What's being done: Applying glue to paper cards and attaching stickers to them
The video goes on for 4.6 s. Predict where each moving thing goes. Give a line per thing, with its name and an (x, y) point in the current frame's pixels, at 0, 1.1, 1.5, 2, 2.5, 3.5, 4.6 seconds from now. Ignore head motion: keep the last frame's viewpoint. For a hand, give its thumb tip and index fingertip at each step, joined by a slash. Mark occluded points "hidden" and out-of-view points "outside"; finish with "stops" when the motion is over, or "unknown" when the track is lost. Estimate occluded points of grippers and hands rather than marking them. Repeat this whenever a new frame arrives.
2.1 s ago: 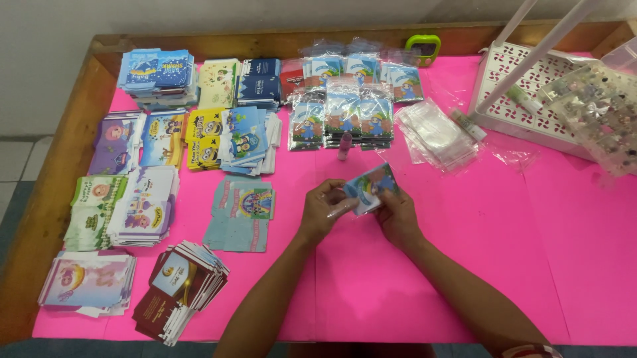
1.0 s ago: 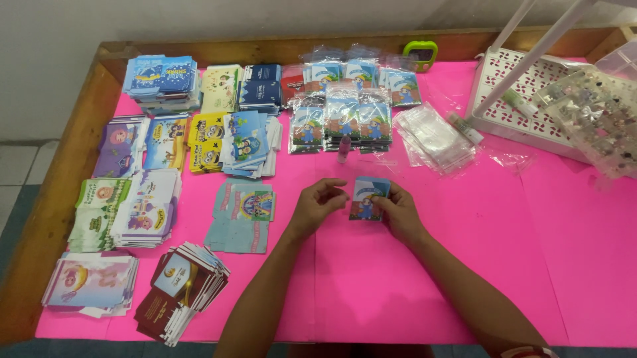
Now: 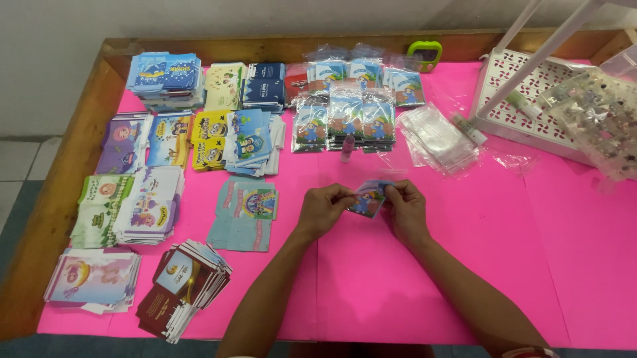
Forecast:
blue cartoon card in clear plastic sleeve: (370, 199) (304, 123) stops
teal princess envelope card with white back: (244, 215) (244, 215) (244, 215) (244, 215) (238, 217) (357, 200) (357, 208)
left hand: (353, 200)/(355, 195) (293, 137)/(299, 131) (306, 134)/(308, 132) (307, 160)/(311, 161) (277, 222)/(259, 211) (328, 204)/(332, 195) (341, 204)/(347, 193)
right hand: (384, 186)/(386, 187) (384, 190)/(373, 186) (383, 190)/(372, 186) (384, 190)/(374, 187) (384, 190)/(374, 186) (368, 200)/(373, 185) (338, 176)/(353, 147)

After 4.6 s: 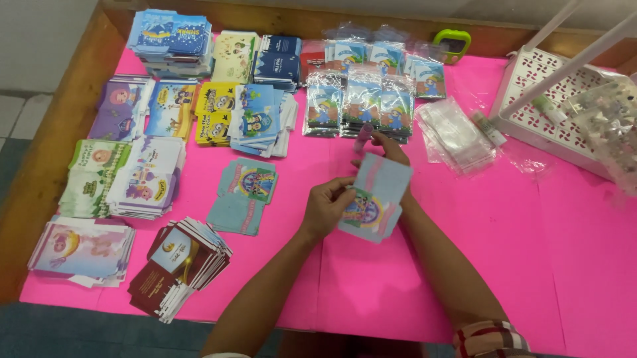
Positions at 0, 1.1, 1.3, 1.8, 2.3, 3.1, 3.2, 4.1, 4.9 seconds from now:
teal princess envelope card with white back: (375, 198) (376, 195) (378, 196) (384, 195) (372, 196) (375, 209) (376, 208) (395, 231) (388, 221)
purple and white glue stick: (362, 139) (428, 174) (431, 173) (435, 172) (426, 168) (416, 180) (415, 180) (394, 195) (355, 180)
left hand: (355, 192)/(362, 181) (348, 188)/(354, 166) (350, 187)/(353, 165) (374, 198)/(378, 201) (360, 194)/(356, 207) (349, 193)/(360, 174) (349, 193)/(359, 172) (386, 213)/(384, 184) (358, 186)/(354, 170)
right hand: (352, 162)/(370, 134) (414, 186)/(412, 177) (423, 184)/(419, 175) (428, 184)/(424, 172) (424, 178)/(443, 161) (421, 181)/(435, 164) (420, 182)/(435, 165) (387, 204)/(403, 189) (368, 226)/(389, 204)

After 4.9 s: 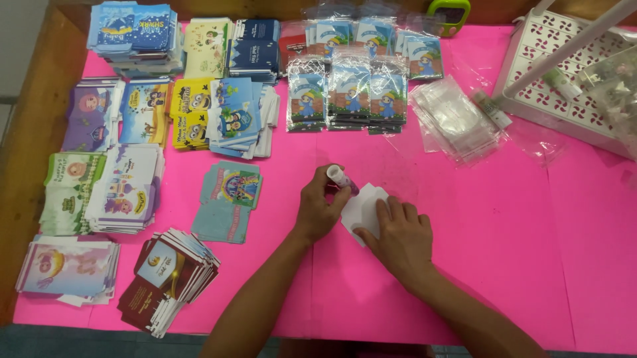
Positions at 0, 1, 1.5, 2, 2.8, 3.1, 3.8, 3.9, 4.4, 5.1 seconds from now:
purple and white glue stick: (342, 181) (353, 181) (347, 201) (340, 209) (331, 205) (367, 226) (371, 233) (364, 232) (340, 233) (308, 175)
left hand: (346, 188)/(341, 170) (353, 188)/(357, 174) (348, 210)/(354, 197) (345, 222)/(349, 206) (339, 215)/(336, 194) (374, 237)/(375, 221) (373, 241)/(378, 227) (368, 241)/(372, 227) (349, 235)/(355, 224) (302, 180)/(304, 162)
right hand: (360, 228)/(381, 203) (367, 225)/(368, 197) (378, 211)/(369, 199) (383, 204)/(387, 182) (384, 213)/(381, 196) (385, 232)/(377, 201) (382, 232)/(374, 202) (383, 233)/(374, 201) (384, 234)/(374, 201) (373, 235)/(365, 208)

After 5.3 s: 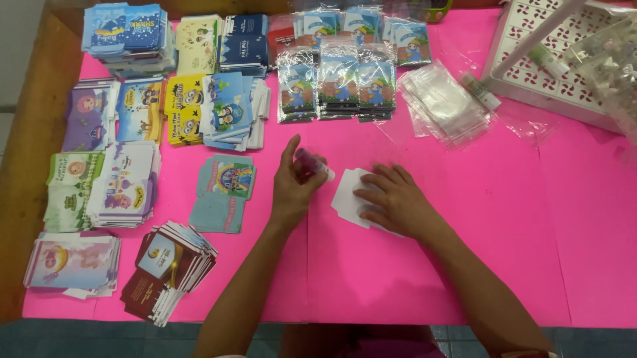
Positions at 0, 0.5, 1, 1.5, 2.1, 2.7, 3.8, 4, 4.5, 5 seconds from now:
teal princess envelope card with white back: (368, 203) (378, 214) (382, 205) (383, 202) (384, 198) stops
purple and white glue stick: (314, 164) (331, 151) stops
left hand: (326, 177)/(295, 139) (336, 162)/(313, 122) (346, 227)/(351, 211) (357, 214)/(354, 218) (358, 208)/(357, 208) (356, 208)/(361, 195) (351, 211)/(359, 181) (351, 210)/(358, 180) (383, 267)/(370, 215) (373, 249)/(357, 211)
right hand: (361, 215)/(357, 193) (363, 203)/(351, 178) (365, 202)/(362, 190) (362, 201)/(358, 180) (377, 220)/(375, 218) (379, 219)/(377, 216) (382, 218)/(389, 221) (385, 218)/(392, 220) (378, 221)/(395, 220) (381, 222)/(394, 221)

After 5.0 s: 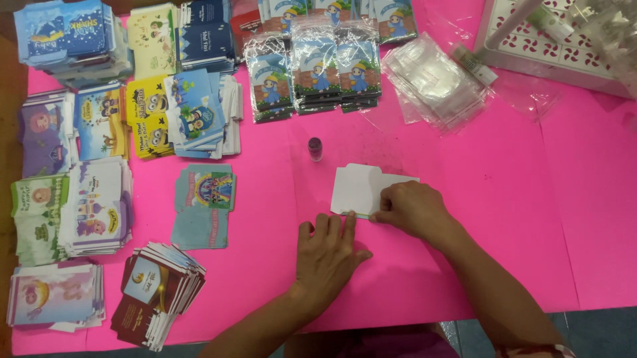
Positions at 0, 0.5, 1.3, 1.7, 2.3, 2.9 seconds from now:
teal princess envelope card with white back: (374, 193) (372, 195) (368, 220) (369, 221) stops
left hand: (370, 249)/(349, 212) (371, 229)/(338, 207) (343, 206)/(329, 188) (343, 206)/(331, 185) (343, 205)/(337, 194) (344, 202)/(342, 197)
right hand: (376, 218)/(390, 216) (370, 218)/(362, 185) (360, 192)/(355, 177) (360, 189)/(357, 176) (362, 184)/(364, 185) (365, 185)/(365, 190)

